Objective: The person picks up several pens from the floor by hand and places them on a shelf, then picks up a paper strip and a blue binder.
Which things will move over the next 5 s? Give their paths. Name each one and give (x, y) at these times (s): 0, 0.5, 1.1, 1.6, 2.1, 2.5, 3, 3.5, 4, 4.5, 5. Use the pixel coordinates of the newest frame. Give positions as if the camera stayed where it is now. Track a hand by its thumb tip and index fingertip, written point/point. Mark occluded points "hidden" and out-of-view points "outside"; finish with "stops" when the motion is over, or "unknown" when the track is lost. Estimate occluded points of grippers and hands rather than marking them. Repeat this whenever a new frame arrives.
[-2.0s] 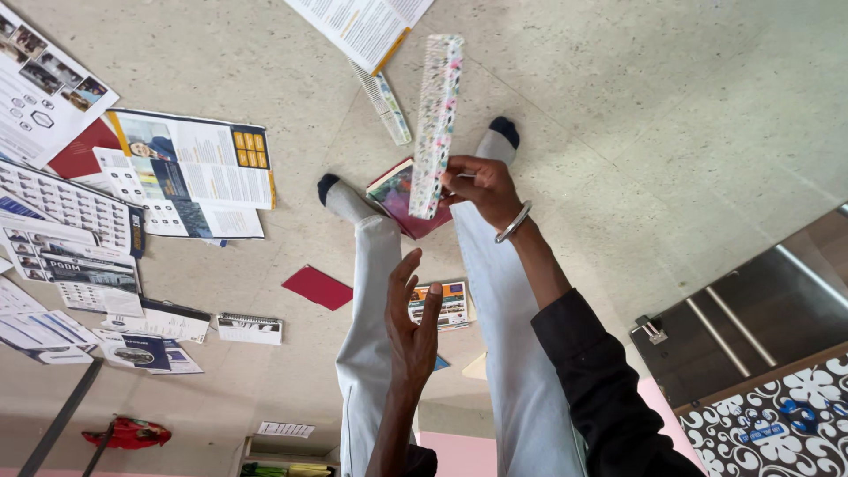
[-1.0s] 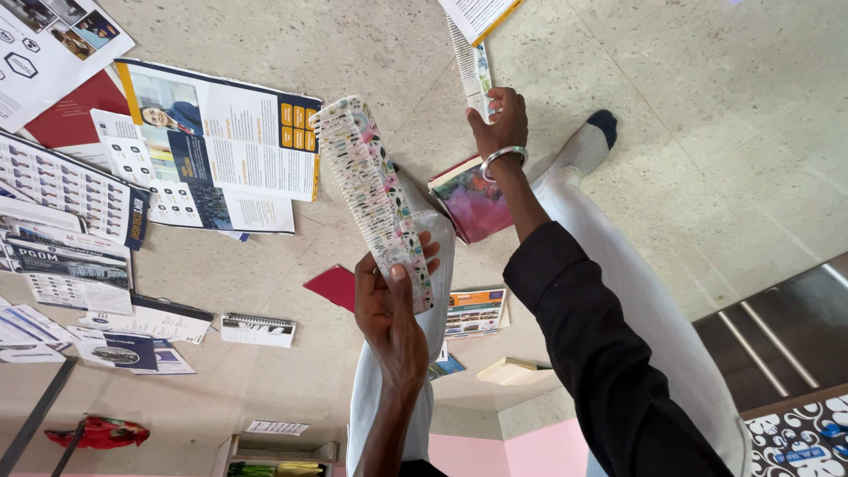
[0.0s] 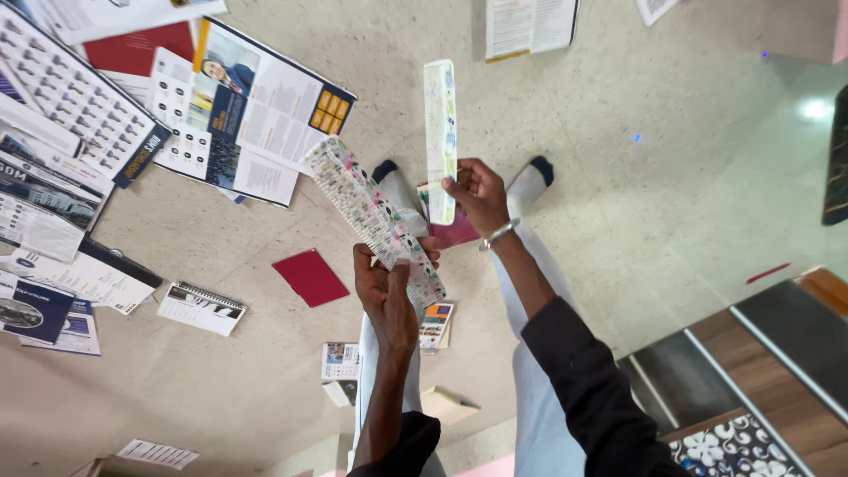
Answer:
pink floral comb: (375, 220) (222, 411) outside hidden outside outside outside outside outside outside outside
green and blue floral comb: (441, 142) (296, 374) outside outside outside outside outside outside outside outside outside
left hand: (405, 260)/(393, 244) (283, 425)/(271, 418) outside unknown
right hand: (443, 182)/(449, 168) (373, 404)/(360, 362) outside unknown

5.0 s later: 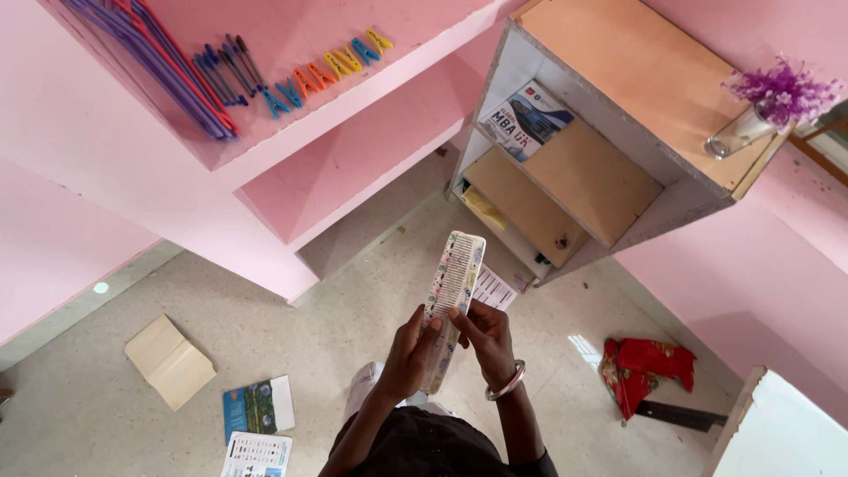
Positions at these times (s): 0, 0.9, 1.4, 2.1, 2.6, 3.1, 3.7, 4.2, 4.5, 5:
pink floral comb: (441, 305) (438, 130) (412, 87) (340, 90) (318, 87) (321, 90) (342, 89) stops
green and blue floral comb: (457, 310) (447, 140) (423, 97) (352, 102) (327, 100) (329, 102) (350, 100) stops
left hand: (436, 321)/(447, 317) (385, 149)/(390, 160) (363, 104)/(368, 114) (294, 86)/(292, 98) (266, 89)/(263, 98) (270, 89)/(256, 93) (366, 54)/(355, 53) (473, 73)/(429, 73) (453, 142)/(416, 143) (478, 233)/(415, 242)
right hand: (454, 310)/(446, 312) (436, 103)/(435, 125) (430, 46)/(429, 56) (384, 42)/(382, 33) (351, 50)/(356, 46) (351, 54)/(358, 43) (374, 84)/(369, 81) (439, 86)/(403, 121) (449, 108)/(414, 157) (428, 223)/(395, 264)

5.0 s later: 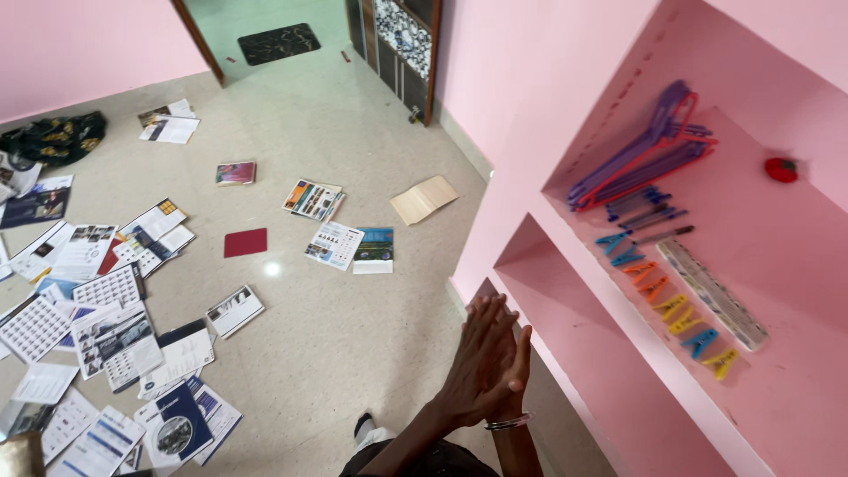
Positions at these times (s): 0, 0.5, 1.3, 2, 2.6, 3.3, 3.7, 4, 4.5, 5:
blue-covered notebook: (424, 200) (424, 200) (424, 200) (424, 200) (424, 200) (424, 200) (424, 200) (424, 200) (390, 175) (359, 152)
left hand: (520, 380)/(510, 313) (304, 318)/(315, 293) (197, 244)/(193, 237) (233, 136)/(219, 130) (292, 65)/(289, 50) (380, 94)/(377, 87) (389, 115)/(381, 115) (377, 124)/(371, 131) (366, 134)/(361, 141) (364, 132)/(362, 141)
right hand: (534, 331)/(492, 299) (324, 294)/(296, 289) (190, 209)/(178, 225) (236, 99)/(228, 109) (309, 57)/(310, 68) (402, 78)/(396, 86) (408, 133)/(406, 143) (394, 151)/(395, 158) unknown

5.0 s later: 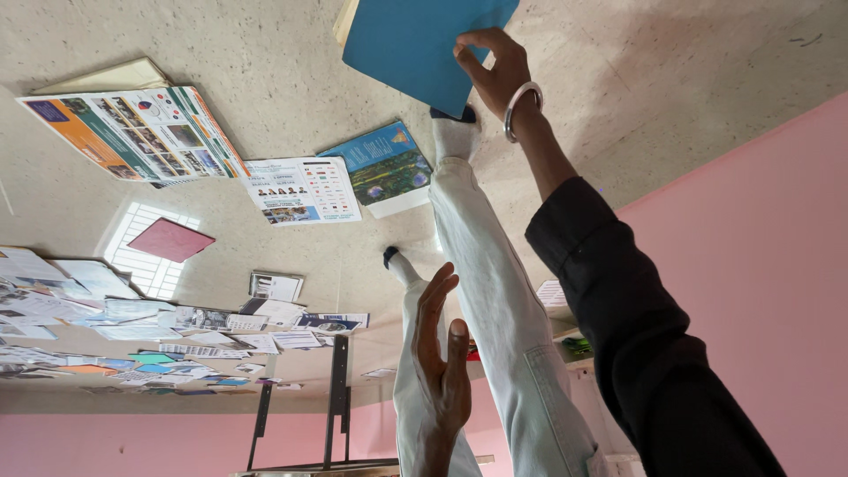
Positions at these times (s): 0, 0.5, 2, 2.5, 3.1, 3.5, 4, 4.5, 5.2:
blue-covered notebook: (424, 44) (424, 49) (598, 304) (474, 470) outside outside outside outside (84, 451)
left hand: (454, 315)/(453, 276) (444, 307)/(447, 275) outside outside outside outside outside outside outside
right hand: (461, 47)/(463, 41) (474, 18)/outside outside outside outside outside outside outside outside

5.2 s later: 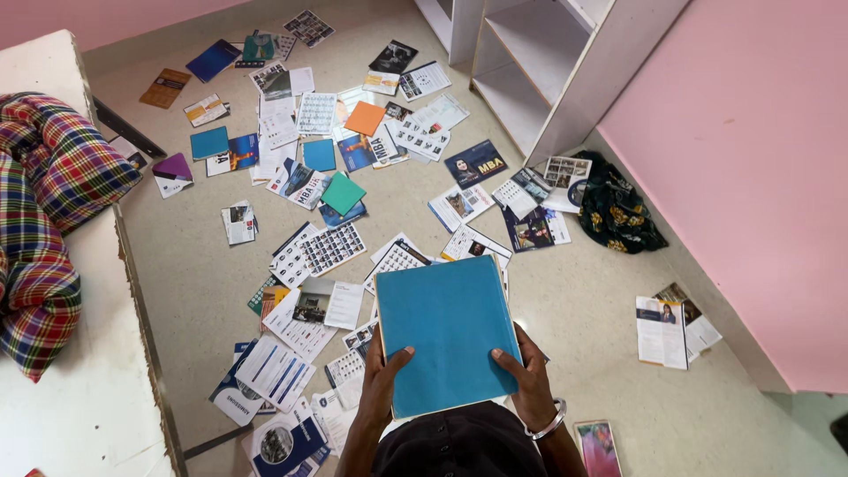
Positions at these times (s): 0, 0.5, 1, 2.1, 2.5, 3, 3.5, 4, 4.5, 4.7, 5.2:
blue-covered notebook: (447, 335) (459, 209) (453, 87) outside outside outside outside outside outside outside outside
left hand: (410, 352)/(393, 316) (431, 227)/(408, 207) (419, 91)/(412, 79) outside outside outside outside outside outside stops
right hand: (497, 351)/(494, 320) (497, 213)/(500, 201) (481, 100)/(490, 101) outside outside outside outside outside outside outside outside

